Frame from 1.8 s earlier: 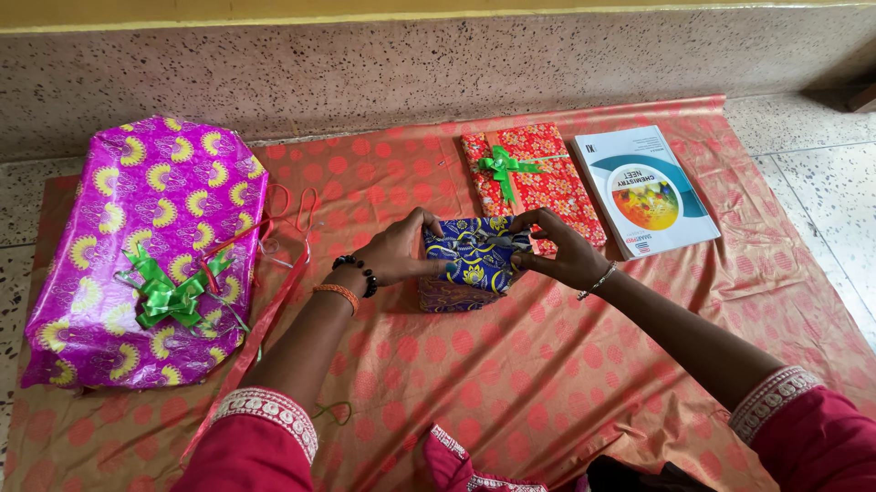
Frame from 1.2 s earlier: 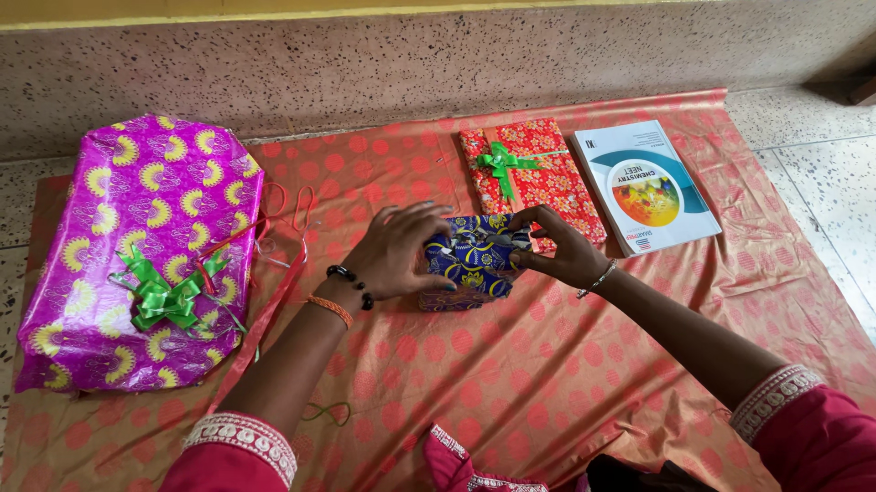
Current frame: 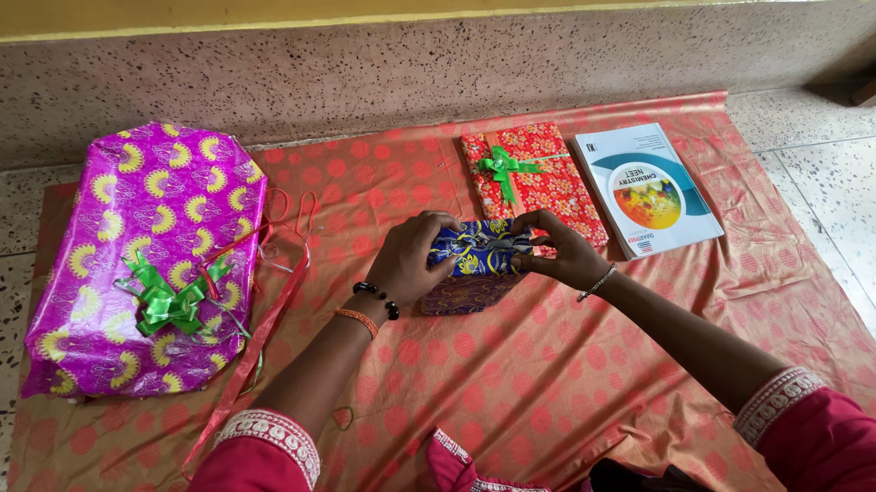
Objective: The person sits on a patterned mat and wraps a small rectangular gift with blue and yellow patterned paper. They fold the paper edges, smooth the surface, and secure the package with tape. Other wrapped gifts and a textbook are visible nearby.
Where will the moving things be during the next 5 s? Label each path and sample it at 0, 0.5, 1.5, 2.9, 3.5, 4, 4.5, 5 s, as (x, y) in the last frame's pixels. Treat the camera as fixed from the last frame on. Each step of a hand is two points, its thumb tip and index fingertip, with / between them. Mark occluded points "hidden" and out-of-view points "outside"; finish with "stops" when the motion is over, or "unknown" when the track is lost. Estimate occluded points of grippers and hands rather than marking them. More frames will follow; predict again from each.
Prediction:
gift box wrapped in blue and yellow paper: (474, 267) (474, 265) (474, 267) (474, 267) (469, 261) (436, 240) (419, 239) (444, 224)
left hand: (454, 260)/(453, 226) (455, 260)/(456, 224) (458, 261)/(458, 224) (455, 257)/(450, 233) (442, 241)/(438, 221) (385, 234)/(382, 217) (378, 265)/(340, 215) (385, 247)/(368, 231)
right hand: (516, 265)/(514, 230) (549, 228)/(541, 204) (524, 234)/(527, 225) (540, 224)/(534, 223) (517, 287)/(512, 244) (477, 292)/(483, 231) (484, 252)/(497, 210) (510, 227)/(516, 196)

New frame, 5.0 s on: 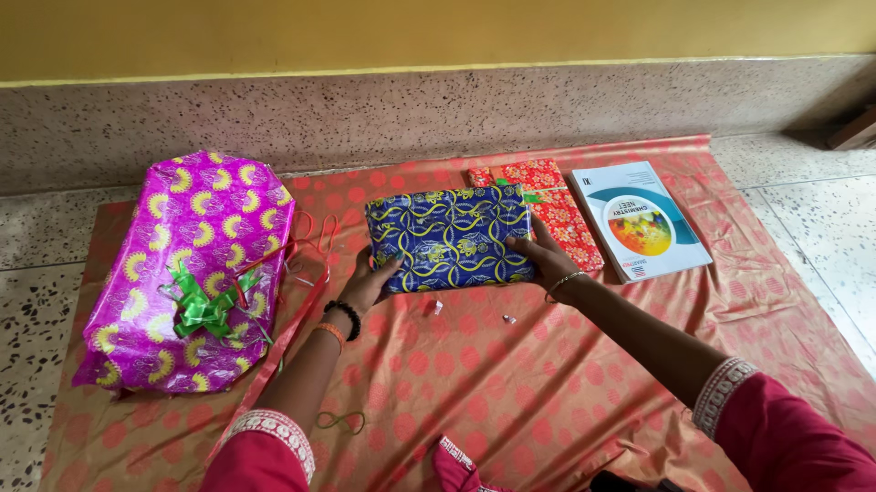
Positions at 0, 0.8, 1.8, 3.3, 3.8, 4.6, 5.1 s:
gift box wrapped in blue and yellow paper: (450, 239) (486, 228) (476, 242) (470, 243) (473, 246) (467, 247) (467, 248)
left hand: (395, 259)/(380, 247) (472, 203)/(465, 187) (462, 228)/(453, 214) (460, 224)/(457, 213) (453, 225)/(458, 212) (451, 221)/(450, 201) (449, 233)/(449, 208)
right hand: (511, 240)/(516, 214) (503, 231)/(483, 177) (491, 239)/(468, 194) (494, 231)/(491, 212) (497, 228)/(499, 215) (481, 236)/(478, 218) (480, 236)/(484, 222)

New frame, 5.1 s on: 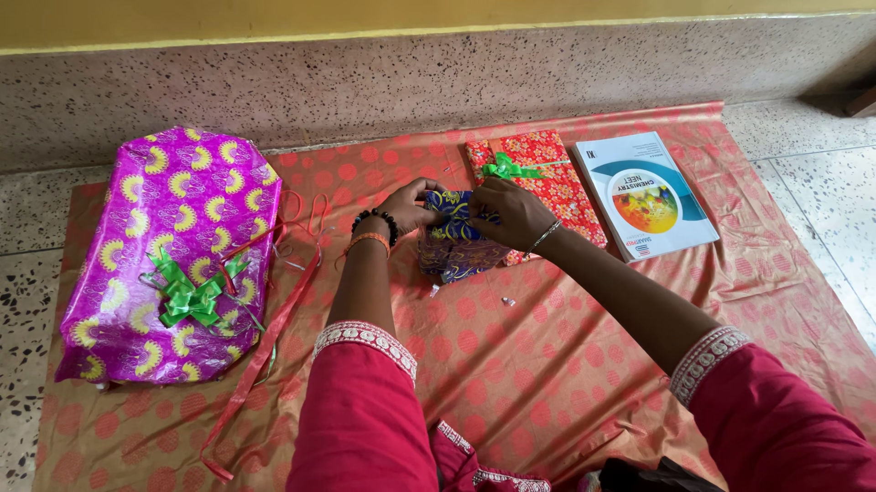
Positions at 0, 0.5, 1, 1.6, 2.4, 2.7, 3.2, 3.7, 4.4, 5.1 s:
gift box wrapped in blue and yellow paper: (460, 236) (460, 236) (465, 234) (466, 231) (469, 232) (475, 232) (474, 203) (469, 178) (479, 181) (482, 225)
left hand: (442, 220)/(442, 194) (452, 220)/(441, 191) (450, 216)/(436, 189) (446, 214)/(434, 188) (448, 208)/(432, 168) (473, 244)/(467, 183) (453, 192)/(424, 164) (417, 164)/(413, 173) (411, 169)/(384, 161) (470, 215)/(473, 182)
right hand: (473, 224)/(477, 209) (473, 218)/(476, 202) (491, 205)/(500, 187) (509, 202)/(508, 174) (516, 196)/(513, 176) (515, 203)/(510, 177) (540, 184)/(536, 170) (537, 185)/(540, 168) (531, 182)/(542, 145) (499, 232)/(481, 166)

